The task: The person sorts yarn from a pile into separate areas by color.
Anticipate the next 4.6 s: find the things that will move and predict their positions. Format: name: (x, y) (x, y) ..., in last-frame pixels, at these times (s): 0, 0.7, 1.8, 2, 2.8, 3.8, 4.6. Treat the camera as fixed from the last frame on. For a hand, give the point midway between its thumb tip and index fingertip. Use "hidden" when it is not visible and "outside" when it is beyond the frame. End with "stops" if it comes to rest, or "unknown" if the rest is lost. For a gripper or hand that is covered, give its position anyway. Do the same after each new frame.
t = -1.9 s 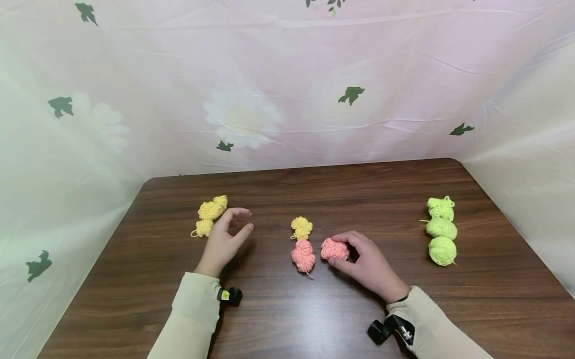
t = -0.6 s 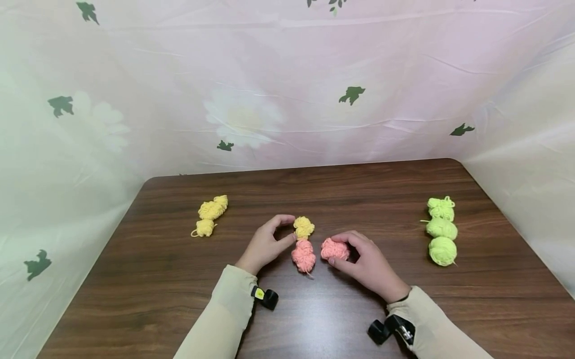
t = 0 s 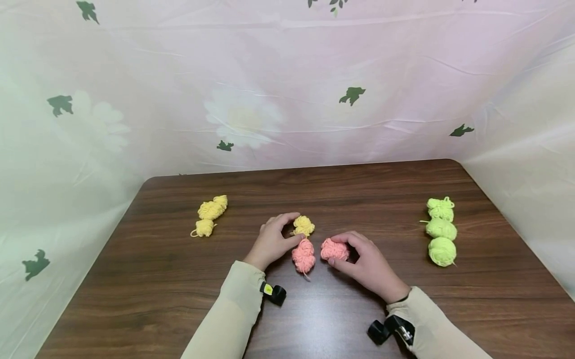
small yellow yarn bundle: (304, 226) (306, 225) (294, 223) (290, 224) (263, 228) (229, 234) (210, 238)
left hand: (306, 227) (304, 233) (291, 230) (286, 231) (259, 236) (224, 243) (202, 245)

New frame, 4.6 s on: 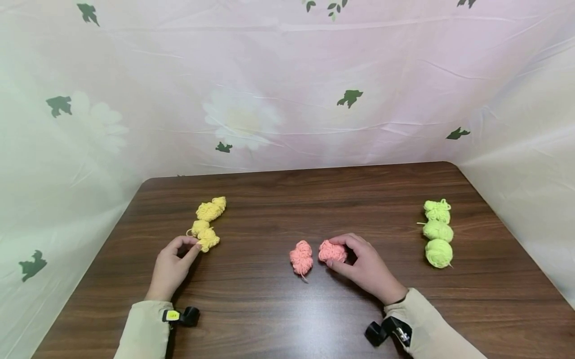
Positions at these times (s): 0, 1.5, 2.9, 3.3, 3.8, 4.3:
left hand: (199, 246) (217, 238) (273, 247) (290, 253) (302, 259) (304, 263)

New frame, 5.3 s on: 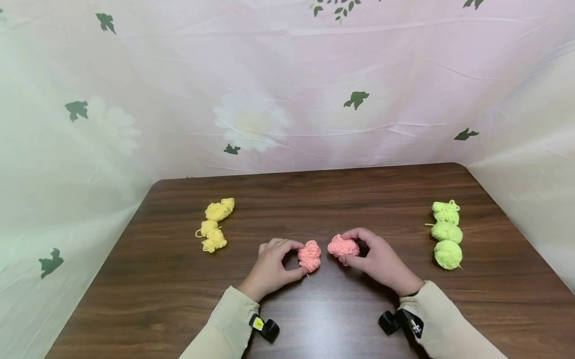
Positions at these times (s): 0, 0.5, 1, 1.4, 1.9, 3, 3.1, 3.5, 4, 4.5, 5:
pink yarn bundle with loose tail: (309, 256) (309, 256) (310, 257) (310, 256) (310, 256) (308, 258) (308, 258) (308, 258) (307, 255) (306, 244) (309, 231)
pink yarn bundle: (342, 247) (341, 230) (339, 217) stops
left hand: (310, 263) (310, 262) (311, 262) (311, 262) (311, 262) (306, 263) (306, 263) (306, 263) (305, 260) (304, 248) (306, 236)
right hand: (347, 250) (347, 232) (345, 219) stops

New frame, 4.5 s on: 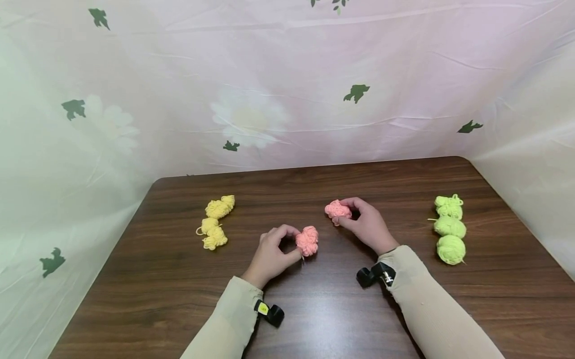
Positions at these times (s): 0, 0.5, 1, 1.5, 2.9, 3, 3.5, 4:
pink yarn bundle with loose tail: (307, 241) (309, 228) (312, 218) (313, 216) stops
left hand: (305, 246) (307, 233) (309, 222) (312, 220) stops

